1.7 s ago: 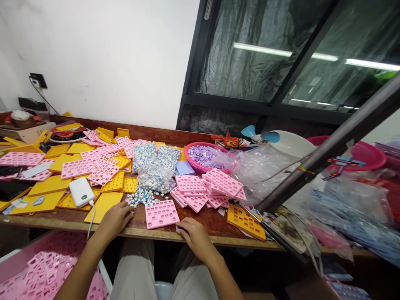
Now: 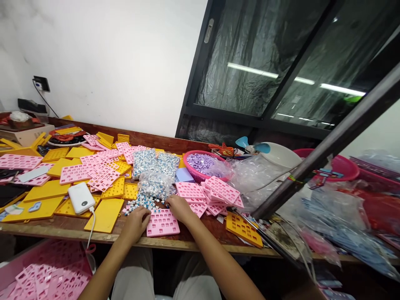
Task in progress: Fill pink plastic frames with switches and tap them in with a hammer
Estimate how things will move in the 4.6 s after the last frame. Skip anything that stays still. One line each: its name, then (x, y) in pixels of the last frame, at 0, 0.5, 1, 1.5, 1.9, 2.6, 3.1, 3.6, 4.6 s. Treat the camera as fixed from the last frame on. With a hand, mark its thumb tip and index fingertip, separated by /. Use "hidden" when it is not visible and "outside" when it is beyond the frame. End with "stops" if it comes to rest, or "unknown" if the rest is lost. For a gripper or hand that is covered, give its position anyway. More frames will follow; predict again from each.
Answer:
left hand: (149, 215)/(151, 217) (150, 214)/(152, 216) (151, 213)/(152, 216) (152, 221)/(154, 217) (147, 202)/(146, 201) (145, 209)/(148, 206) (154, 216)/(157, 216) (155, 216)/(156, 217) (154, 219)/(155, 221)
right hand: (169, 203)/(165, 205) (162, 207)/(160, 207) (163, 210)/(162, 208) (165, 209)/(163, 211) (165, 211)/(163, 213) (151, 199)/(149, 198) (166, 210)/(165, 213) (165, 210)/(165, 212) (168, 224)/(164, 218)

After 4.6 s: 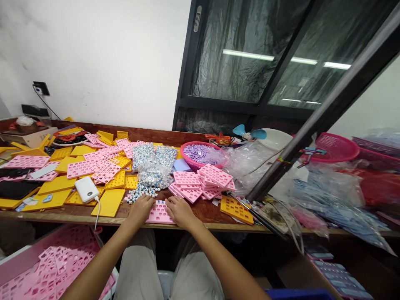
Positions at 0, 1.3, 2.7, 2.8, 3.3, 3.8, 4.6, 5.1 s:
left hand: (153, 204)/(155, 206) (143, 204)/(144, 200) (140, 202)/(145, 196) (141, 201)/(145, 196) (146, 203)/(146, 202) (147, 202)/(149, 201) (156, 203)/(154, 205) (153, 204)/(154, 206)

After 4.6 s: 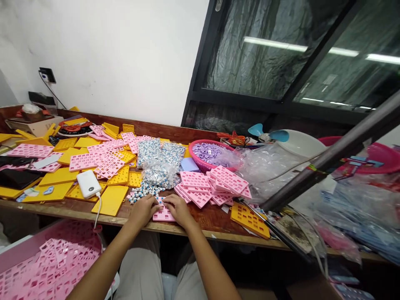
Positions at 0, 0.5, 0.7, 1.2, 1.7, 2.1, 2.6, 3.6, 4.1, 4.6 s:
pink plastic frame: (163, 212) (162, 213) (162, 212) (158, 211) (159, 211) (159, 210) (171, 209) (169, 211) stops
left hand: (160, 205)/(158, 207) (157, 206)/(157, 208) (157, 206)/(157, 208) (156, 206)/(156, 207) (155, 205)/(157, 207) (154, 206)/(157, 208) (130, 203)/(131, 201) unknown
right hand: (166, 203)/(161, 203) (166, 203)/(161, 204) (166, 202)/(161, 203) (164, 209)/(159, 204) (163, 209)/(160, 202) (162, 209)/(160, 202) (146, 208)/(145, 204) (181, 203)/(181, 204) (178, 210)/(178, 204) (179, 208)/(179, 206)

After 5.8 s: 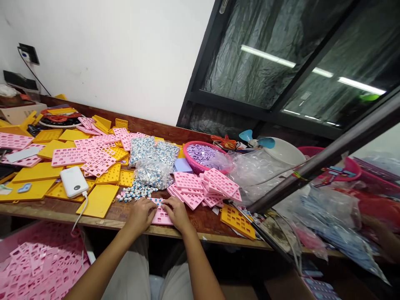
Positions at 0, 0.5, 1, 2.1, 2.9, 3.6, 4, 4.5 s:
left hand: (155, 209)/(158, 210) (156, 214)/(160, 214) (122, 198)/(125, 194) (151, 211)/(154, 211) (154, 213)/(154, 215) (130, 203)/(133, 201) (131, 204)/(131, 205) (150, 221)/(151, 222)
right hand: (163, 205)/(160, 204) (163, 204)/(159, 205) (157, 215)/(158, 211) (158, 210)/(161, 209) (161, 210)/(158, 211) (161, 210)/(158, 209) (161, 211)/(158, 212) (160, 216)/(156, 212)

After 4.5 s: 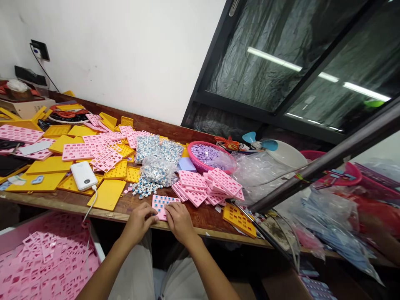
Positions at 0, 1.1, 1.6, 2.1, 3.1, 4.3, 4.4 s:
left hand: (157, 216)/(158, 216) (158, 210)/(158, 211) (159, 210)/(157, 208) (156, 213)/(156, 212) (136, 196)/(138, 193) (142, 201)/(143, 199) (153, 207)/(155, 204)
right hand: (167, 212)/(162, 207) (147, 196)/(145, 196) (170, 202)/(168, 200) (167, 209)/(166, 208) (166, 216)/(165, 208) (174, 204)/(175, 205) (173, 206)/(174, 207)

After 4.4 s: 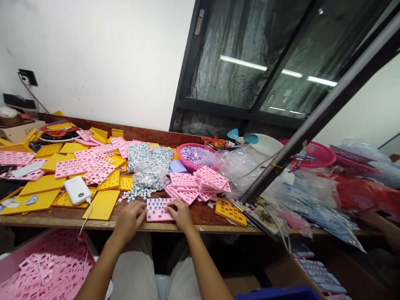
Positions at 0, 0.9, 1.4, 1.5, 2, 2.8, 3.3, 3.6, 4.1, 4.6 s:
pink plastic frame: (160, 209) (159, 209) (160, 209) (158, 214) (159, 211) (167, 214) (169, 212) (169, 211) (159, 211) (154, 211)
left hand: (146, 209)/(148, 207) (162, 216)/(159, 217) (161, 216)/(159, 217) (148, 210)/(150, 209) (131, 201)/(131, 202) (165, 205)/(169, 204) (164, 202)/(166, 206) (165, 200)/(166, 203) (150, 201)/(152, 199) (134, 200)/(136, 200)
right hand: (166, 207)/(167, 207) (164, 208)/(163, 209) (161, 201)/(159, 202) (151, 201)/(150, 201) (143, 202)/(140, 200) (170, 206)/(166, 202) (175, 204)/(170, 197) (174, 202)/(167, 197) (172, 205)/(167, 198) (149, 200)/(147, 198)

